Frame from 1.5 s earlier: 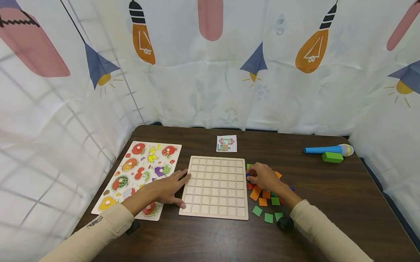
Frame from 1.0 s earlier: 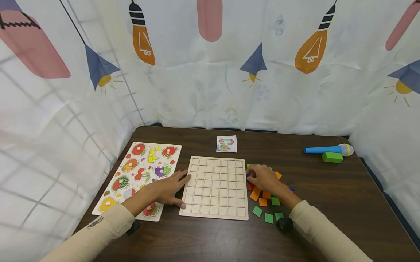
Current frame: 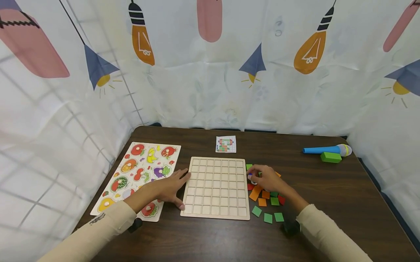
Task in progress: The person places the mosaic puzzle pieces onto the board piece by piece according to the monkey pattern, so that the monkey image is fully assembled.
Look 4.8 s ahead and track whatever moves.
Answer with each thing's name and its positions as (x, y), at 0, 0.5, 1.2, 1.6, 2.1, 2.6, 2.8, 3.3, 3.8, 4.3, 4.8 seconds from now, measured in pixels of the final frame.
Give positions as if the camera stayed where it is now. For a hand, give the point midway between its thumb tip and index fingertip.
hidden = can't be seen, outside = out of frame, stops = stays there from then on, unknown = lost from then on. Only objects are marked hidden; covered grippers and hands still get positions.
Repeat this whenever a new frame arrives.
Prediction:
blue semicircle tile: (250, 175) (248, 174) (243, 174) (240, 176) stops
right hand: (243, 177) (240, 176) (234, 178) (231, 178) (235, 180) (234, 180) (234, 180) (243, 172) (268, 175) stops

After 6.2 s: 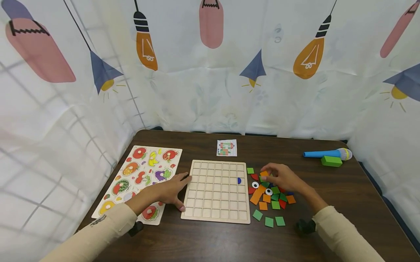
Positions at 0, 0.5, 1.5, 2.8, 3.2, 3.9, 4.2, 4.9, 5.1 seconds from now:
orange square tile: (264, 175) (253, 175) (233, 179) stops
right hand: (257, 177) (246, 176) (227, 182) (228, 182) (235, 175) (250, 178) stops

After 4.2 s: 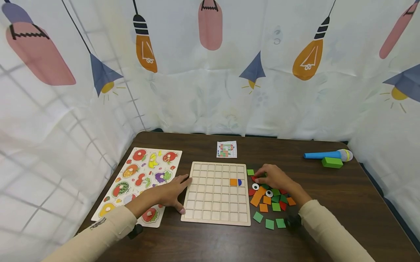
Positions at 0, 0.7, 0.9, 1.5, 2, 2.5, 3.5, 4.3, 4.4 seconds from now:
red quarter-circle tile: (255, 178) (255, 179) (256, 178) (257, 174) (250, 175) (242, 174) (234, 175) stops
right hand: (250, 180) (248, 181) (248, 182) (248, 179) (241, 180) (235, 177) (228, 176) stops

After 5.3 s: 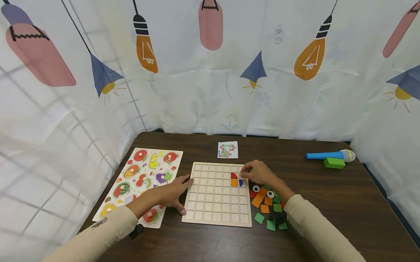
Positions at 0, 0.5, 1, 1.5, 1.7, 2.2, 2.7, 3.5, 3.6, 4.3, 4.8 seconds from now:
red quarter-circle tile: (253, 194) (253, 194) (252, 194) (253, 194) (252, 193) (253, 194) (254, 194) (253, 188) (251, 187) (243, 189) (236, 191)
right hand: (235, 176) (248, 185) (246, 196) (245, 197) (245, 197) (245, 198) (246, 199) (244, 193) (242, 192) (233, 193) (229, 192)

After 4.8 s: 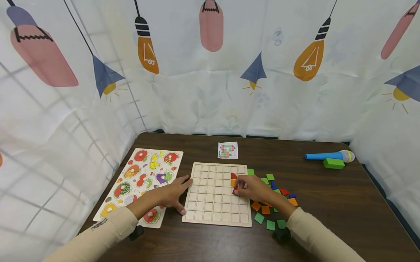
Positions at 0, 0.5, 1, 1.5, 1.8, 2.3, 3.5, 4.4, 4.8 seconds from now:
right hand: (229, 192) (227, 193) (230, 193) (230, 193) (230, 193) (230, 191) (266, 209) (272, 227) (271, 226)

